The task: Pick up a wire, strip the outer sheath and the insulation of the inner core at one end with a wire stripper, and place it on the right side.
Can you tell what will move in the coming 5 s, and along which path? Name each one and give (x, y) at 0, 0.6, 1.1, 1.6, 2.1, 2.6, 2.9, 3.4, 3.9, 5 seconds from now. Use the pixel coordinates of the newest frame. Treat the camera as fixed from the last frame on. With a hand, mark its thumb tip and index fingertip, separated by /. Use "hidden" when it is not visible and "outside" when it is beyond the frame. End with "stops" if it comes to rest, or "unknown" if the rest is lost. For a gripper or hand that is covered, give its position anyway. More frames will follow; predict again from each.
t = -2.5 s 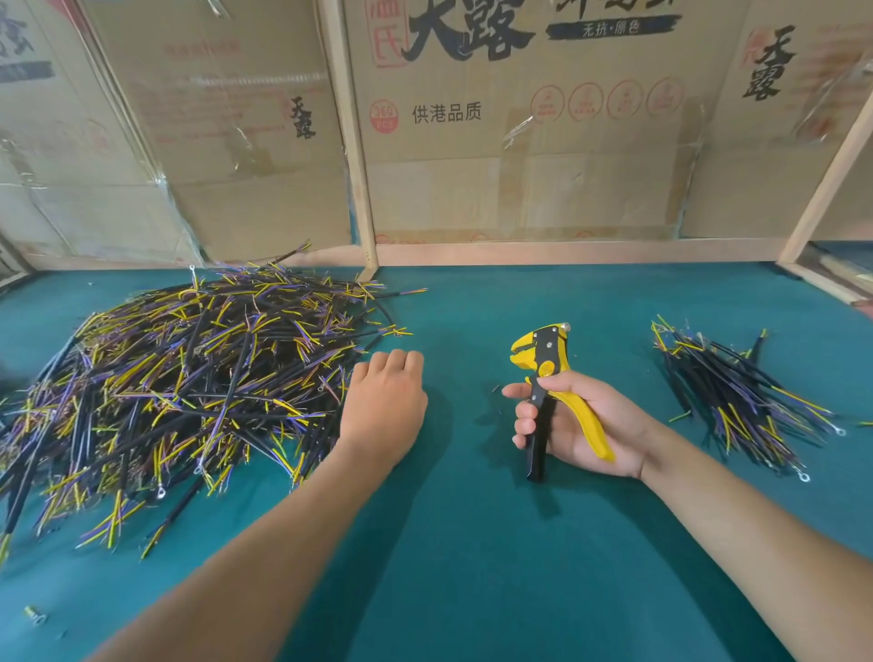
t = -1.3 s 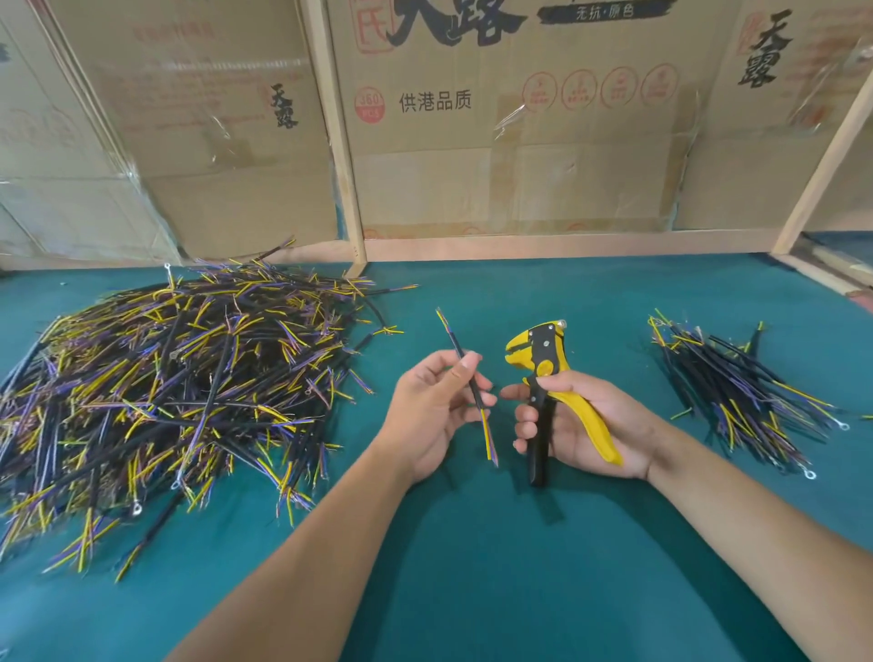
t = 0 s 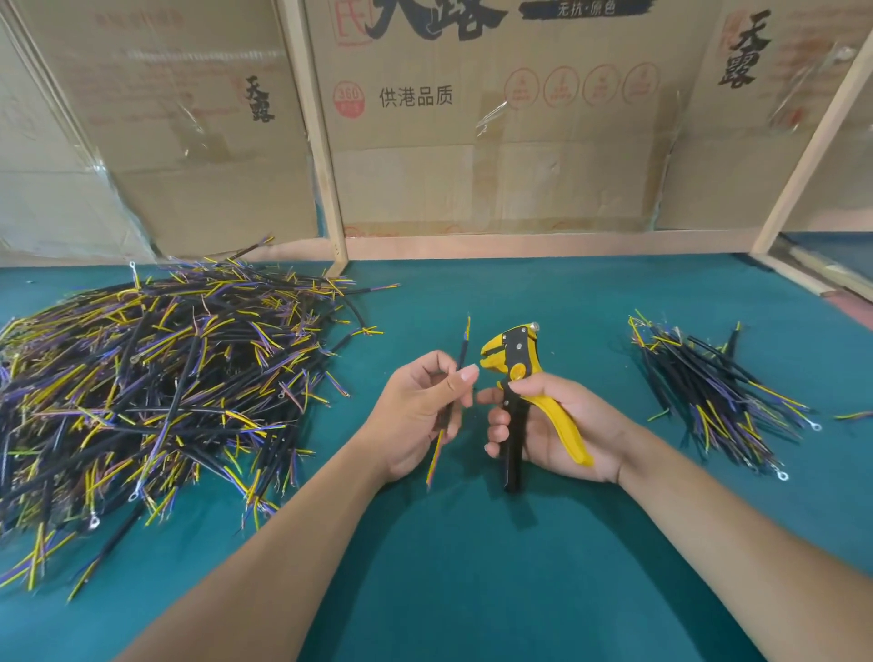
yellow and black wire stripper: (522, 392) (558, 367) (558, 367) (559, 372) (554, 381) (567, 377) (566, 376) (568, 379) (576, 374) (575, 374)
black wire with yellow and purple cores: (450, 401) (464, 422) (463, 423) (462, 412) (466, 412) (466, 418) (468, 421) (467, 424) (466, 421) (440, 374)
left hand: (478, 367)/(453, 385) (492, 390)/(489, 414) (498, 399)/(489, 413) (495, 387)/(483, 397) (494, 382)/(488, 406) (498, 389)/(498, 412) (500, 392)/(499, 415) (502, 396)/(499, 418) (500, 395)/(501, 414) (470, 360)/(478, 363)
right hand: (502, 391)/(473, 405) (530, 362)/(505, 354) (528, 367)/(510, 356) (524, 377)/(510, 360) (515, 382)/(501, 362) (524, 372)/(522, 370) (528, 369)/(523, 376) (530, 375)/(527, 381) (536, 372)/(538, 380) (541, 373)/(521, 371)

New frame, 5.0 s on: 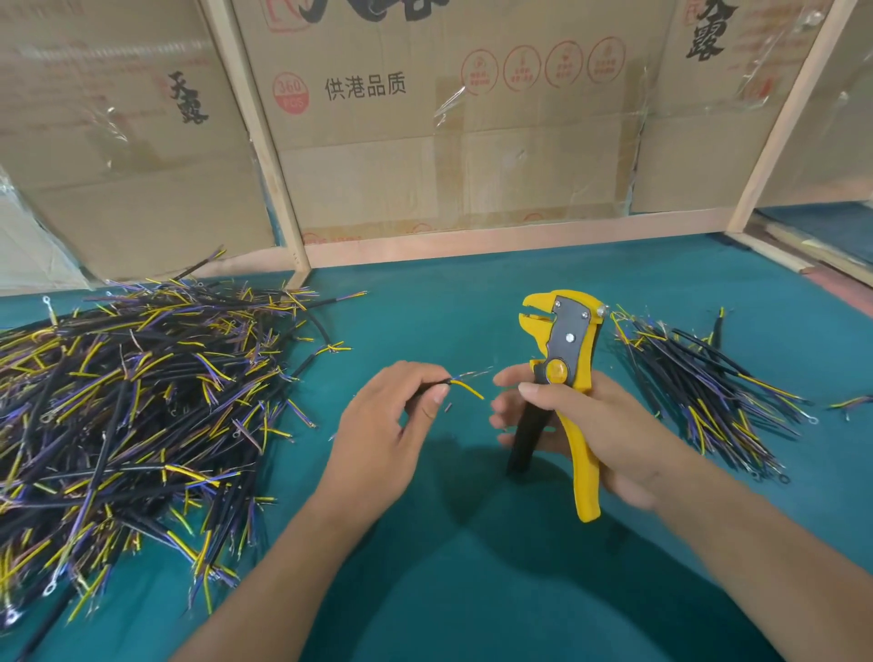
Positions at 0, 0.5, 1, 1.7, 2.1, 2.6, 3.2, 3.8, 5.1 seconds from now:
yellow and black wire stripper: (558, 389) (554, 400) (543, 416) (556, 399) (550, 403) (554, 401) (546, 427) (546, 437) (547, 434)
black wire with yellow and purple cores: (408, 403) (404, 396) (402, 396) (439, 428) (442, 432) (428, 419) (394, 402) (395, 405) (395, 414)
left hand: (441, 384)/(450, 385) (433, 375)/(446, 373) (432, 377)/(442, 374) (475, 402)/(485, 407) (486, 407)/(492, 427) (470, 389)/(470, 408) (438, 373)/(442, 389) (442, 379)/(447, 392) (439, 388)/(439, 396)
right hand: (520, 390)/(498, 389) (512, 414)/(509, 423) (508, 433)/(507, 451) (505, 405)/(501, 411) (501, 410)/(498, 419) (507, 408)/(504, 418) (511, 451)/(506, 475) (494, 451)/(500, 485) (508, 437)/(493, 465)

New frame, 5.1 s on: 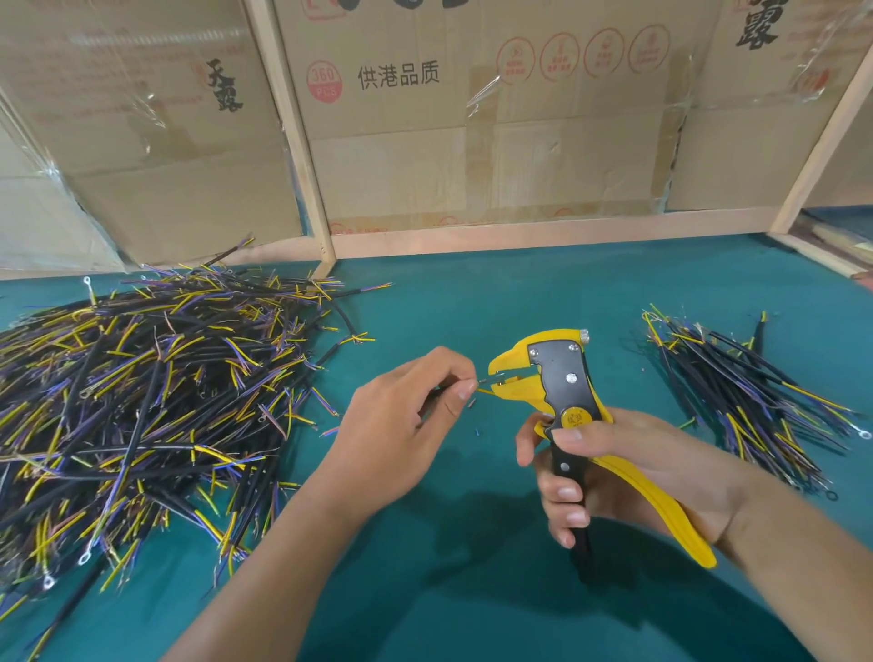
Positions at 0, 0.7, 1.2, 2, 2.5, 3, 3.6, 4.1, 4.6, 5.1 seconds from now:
yellow and black wire stripper: (578, 434) (577, 441) (576, 437) (579, 394) (576, 449) (580, 453) (551, 417) (510, 392) (510, 399) (530, 387)
black wire with yellow and purple cores: (423, 405) (429, 406) (432, 410) (416, 381) (664, 370) (719, 392) hidden hidden hidden hidden
black wire with colored cores and ring terminal: hidden hidden hidden hidden hidden hidden hidden hidden (289, 338) (298, 398)
left hand: (467, 382)/(467, 390) (471, 401)/(474, 402) (469, 409)/(474, 406) (437, 365)/(446, 361) (622, 305)/(632, 322) (669, 290)/(663, 306) (279, 383)/(265, 378) (257, 352)/(256, 357) (319, 312)/(312, 315) (330, 393)/(313, 387)
right hand: (537, 435)/(521, 463) (527, 453)/(515, 483) (526, 441)/(512, 480) (562, 400)/(538, 389) (539, 422)/(531, 420) (538, 415)/(524, 424) (538, 431)/(504, 426) (489, 404)/(471, 378) (480, 418)/(469, 381) (506, 395)/(488, 376)

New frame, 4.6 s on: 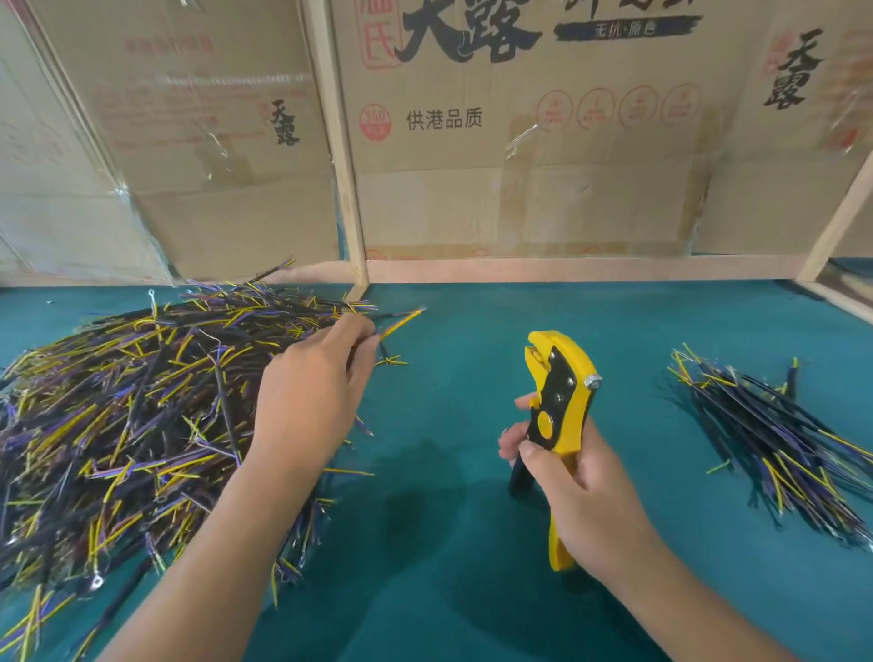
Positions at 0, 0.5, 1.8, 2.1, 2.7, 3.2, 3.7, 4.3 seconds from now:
yellow and black wire stripper: (555, 430) (572, 420) (577, 417) (564, 436) (554, 448) (549, 460) stops
black wire with colored cores and ring terminal: (341, 358) (338, 416) (401, 365) (420, 359) (432, 370) (434, 389) (442, 411) (420, 422)
left hand: (371, 336)/(363, 338) (367, 413)/(352, 407) (376, 314)/(392, 344) (394, 324)/(412, 347) (407, 333)/(416, 359) (419, 358)/(380, 346) (488, 429)/(495, 423) (466, 425)/(475, 433)
right hand: (524, 447)/(515, 409) (548, 426)/(530, 406) (544, 418)/(535, 410) (535, 416)/(499, 444) (503, 448)/(494, 456) (498, 462)/(492, 471) stops

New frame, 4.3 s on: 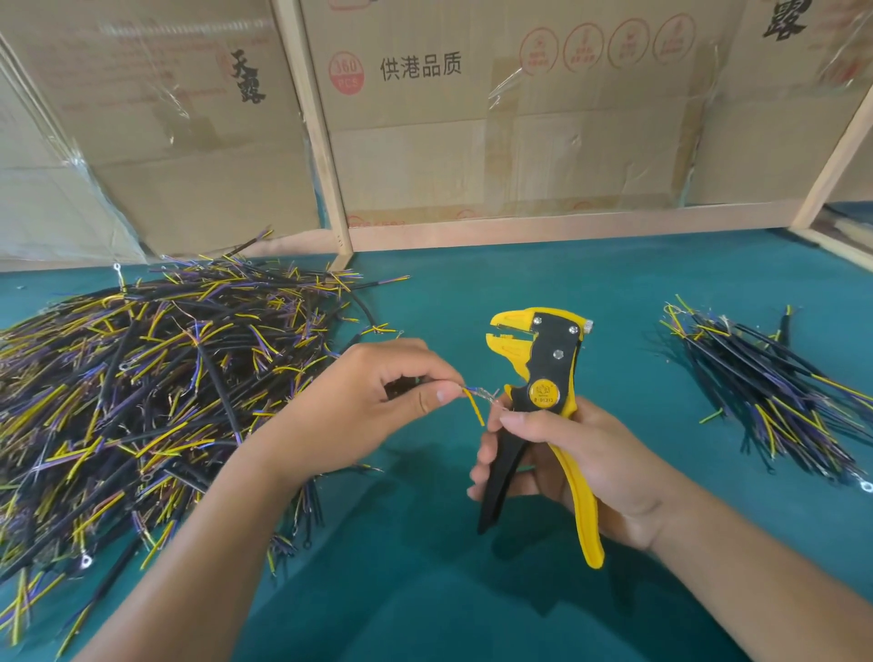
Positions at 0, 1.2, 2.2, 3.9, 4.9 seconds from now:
yellow and black wire stripper: (544, 412) (560, 401) (569, 396) hidden hidden
black wire with colored cores and ring terminal: (406, 384) (429, 409) (437, 407) hidden hidden
left hand: (454, 385)/(464, 392) (496, 378)/(493, 395) (509, 397)/(492, 386) unknown
right hand: (492, 419)/(483, 427) (508, 399)/(496, 412) (515, 395)/(510, 404) unknown

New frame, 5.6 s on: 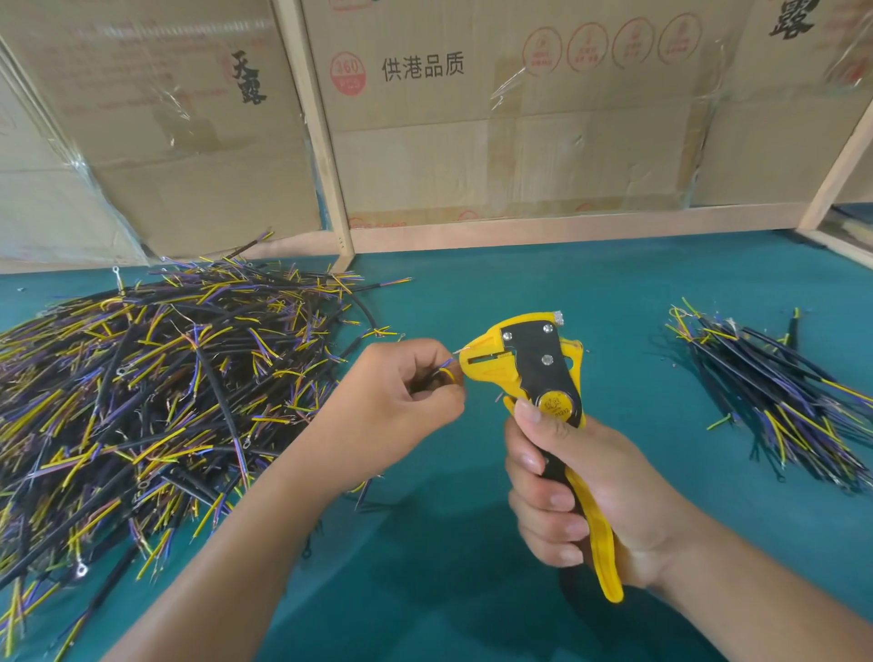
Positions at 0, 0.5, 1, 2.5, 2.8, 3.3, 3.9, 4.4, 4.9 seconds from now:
yellow and black wire stripper: (558, 430) (564, 408) (560, 409) (564, 407) (563, 403) (577, 400) stops
black wire with colored cores and ring terminal: (415, 389) (415, 392) (454, 427) (443, 418) (444, 414) (446, 425) (443, 422) (451, 422) (444, 414)
left hand: (459, 392)/(450, 405) (469, 403)/(458, 405) (517, 450)/(510, 450) (503, 390)/(502, 410) (501, 377)/(501, 393) (510, 391)/(506, 410) (498, 370)/(496, 389) (511, 391)/(513, 403) (499, 364)/(493, 387)
right hand: (513, 407)/(534, 469) (518, 402)/(494, 418) (504, 418)/(503, 435) (511, 414)/(508, 424) (511, 411)/(503, 400) (526, 397)/(523, 415) (526, 404)/(528, 425) (525, 403)/(524, 420) (527, 404)/(531, 427)

